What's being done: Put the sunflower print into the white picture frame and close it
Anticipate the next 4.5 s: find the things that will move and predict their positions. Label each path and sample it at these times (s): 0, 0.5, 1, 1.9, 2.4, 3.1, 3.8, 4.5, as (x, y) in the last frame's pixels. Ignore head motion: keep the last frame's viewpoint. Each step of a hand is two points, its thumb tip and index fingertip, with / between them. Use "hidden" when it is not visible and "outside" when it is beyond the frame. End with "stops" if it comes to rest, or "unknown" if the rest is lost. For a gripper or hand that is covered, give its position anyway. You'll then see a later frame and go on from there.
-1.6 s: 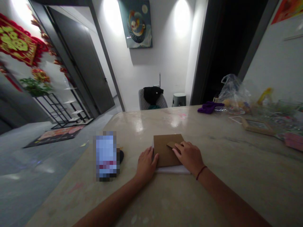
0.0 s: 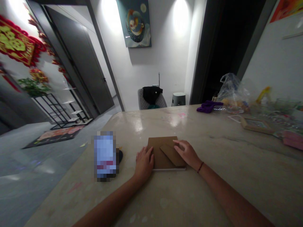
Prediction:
brown backing board with stand: (165, 153) (165, 153) (165, 153) (165, 152) (165, 151) (165, 150) (165, 149) (163, 136)
white picture frame: (165, 154) (165, 154) (165, 154) (165, 153) (165, 152) (165, 150) (165, 150) (163, 137)
left hand: (152, 155)/(152, 148) (152, 155)/(153, 148) (152, 155)/(153, 148) (161, 163)/(149, 148) (160, 160)/(149, 148) (155, 155)/(150, 146) (149, 152)/(148, 146) (148, 150)/(150, 146)
right hand: (175, 146)/(172, 141) (169, 153)/(170, 143) (169, 153)/(170, 144) (173, 154)/(175, 144) (176, 175)/(175, 149) (169, 156)/(175, 148) (172, 153)/(175, 146) (176, 148)/(176, 136)

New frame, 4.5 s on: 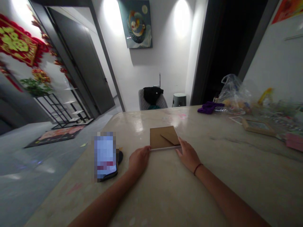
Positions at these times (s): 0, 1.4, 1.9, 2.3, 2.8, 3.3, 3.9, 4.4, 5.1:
brown backing board with stand: (164, 137) (172, 132) hidden hidden hidden hidden hidden hidden hidden
white picture frame: (164, 138) (172, 133) (161, 141) (164, 143) (164, 140) (164, 141) (162, 142) (165, 135) (161, 140)
sunflower print: hidden hidden (161, 140) (163, 142) (163, 140) (164, 140) (162, 141) (165, 135) (161, 139)
left hand: (149, 152)/(150, 147) (159, 159)/(159, 147) (149, 147)/(147, 141) (154, 152)/(150, 145) (154, 155)/(150, 145) (141, 141)/(143, 160) (153, 151)/(148, 146) (153, 153)/(146, 138) (150, 157)/(159, 146)
right hand: (177, 150)/(176, 137) (176, 144)/(177, 143) (171, 154)/(166, 148) (177, 154)/(175, 145) (175, 153)/(174, 143) (190, 134)/(191, 152) (177, 146)/(179, 151) (179, 145)/(179, 140) (173, 150)/(173, 139)

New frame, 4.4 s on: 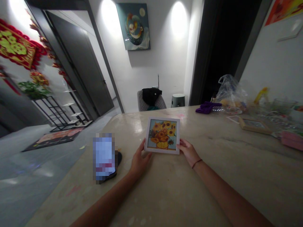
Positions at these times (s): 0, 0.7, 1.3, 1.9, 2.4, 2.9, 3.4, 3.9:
brown backing board with stand: hidden hidden (157, 137) (156, 141) (168, 147) (168, 156) stops
white picture frame: (163, 136) (159, 140) (156, 136) (156, 142) (168, 148) (168, 157) stops
sunflower print: (163, 135) (158, 139) hidden hidden hidden hidden hidden hidden
left hand: (151, 153)/(145, 139) (149, 158)/(157, 146) (151, 155)/(152, 153) (155, 156)/(151, 149) (151, 149)/(156, 149) stops
right hand: (176, 145)/(176, 140) (171, 150)/(170, 139) (172, 145)/(171, 141) (169, 148)/(174, 146) (180, 141)/(179, 139) (172, 149)/(172, 141) (168, 153)/(167, 146) (168, 153)/(167, 146)

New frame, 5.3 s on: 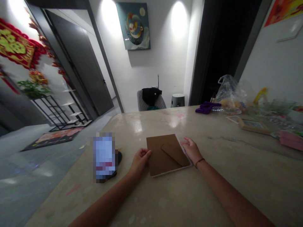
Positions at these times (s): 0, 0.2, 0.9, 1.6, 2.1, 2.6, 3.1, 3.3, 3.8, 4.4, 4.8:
brown backing board with stand: (165, 154) (165, 153) (159, 147) (165, 142) (194, 141) stops
white picture frame: (168, 154) (168, 154) (177, 149) (164, 156) stops
sunflower print: hidden hidden (178, 147) (164, 156) (164, 156) (164, 156) (164, 156) (164, 155) (162, 154) (160, 153) (159, 152)
left hand: (152, 151)/(148, 153) (152, 150)/(148, 153) (144, 147)/(142, 150) (148, 148)/(146, 148) (146, 155)/(147, 148) (147, 155)/(150, 151) (150, 156)/(148, 149) stops
right hand: (180, 142)/(180, 138) (181, 145)/(179, 141) (188, 142)/(185, 138) (181, 138)/(179, 140) (208, 136)/(206, 135) (179, 145)/(178, 144) (171, 151)/(174, 145) (171, 150)/(174, 145) (170, 151)/(170, 146) (166, 151)/(168, 139) (163, 155)/(165, 142)

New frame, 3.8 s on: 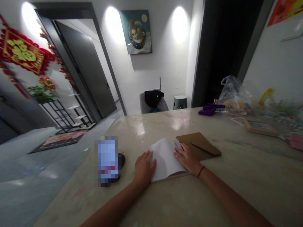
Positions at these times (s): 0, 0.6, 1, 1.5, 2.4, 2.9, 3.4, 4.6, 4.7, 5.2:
sunflower print: (166, 158) (165, 158) (163, 157) (169, 157) (167, 147) (163, 144) (168, 141) (168, 160) stops
left hand: (154, 160)/(152, 152) (154, 160)/(152, 152) (154, 160)/(152, 152) (154, 160)/(152, 152) (151, 151)/(152, 155) (150, 151)/(151, 155) (154, 153)/(157, 153) (152, 159)/(151, 151) stops
right hand: (174, 154)/(174, 149) (169, 155)/(172, 142) (167, 159)/(168, 145) (178, 151)/(177, 143) (181, 144)/(180, 141) (173, 156)/(168, 153) (174, 147)/(174, 145) (179, 154)/(178, 147) (179, 154)/(178, 145) (191, 145)/(193, 138)

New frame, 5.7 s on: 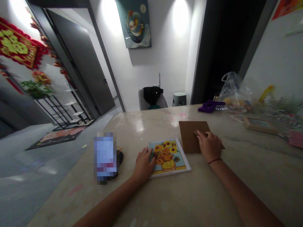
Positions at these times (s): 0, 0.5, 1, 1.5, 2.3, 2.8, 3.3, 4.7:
brown backing board with stand: (198, 137) (170, 154) (166, 156) (166, 156) (165, 155) (165, 155) (169, 149) (165, 141)
white picture frame: (168, 157) (166, 158) (166, 158) (166, 158) (164, 156) (165, 156) (169, 150) (165, 142)
left hand: (154, 158)/(153, 149) (152, 154)/(153, 149) (153, 156)/(148, 144) unknown
right hand: (199, 137)/(198, 132) (174, 150)/(171, 146) (172, 155)/(170, 150) (169, 155)/(167, 152) (168, 157)/(166, 153) (163, 158)/(168, 147) (177, 144)/(175, 145) (180, 144)/(181, 148)

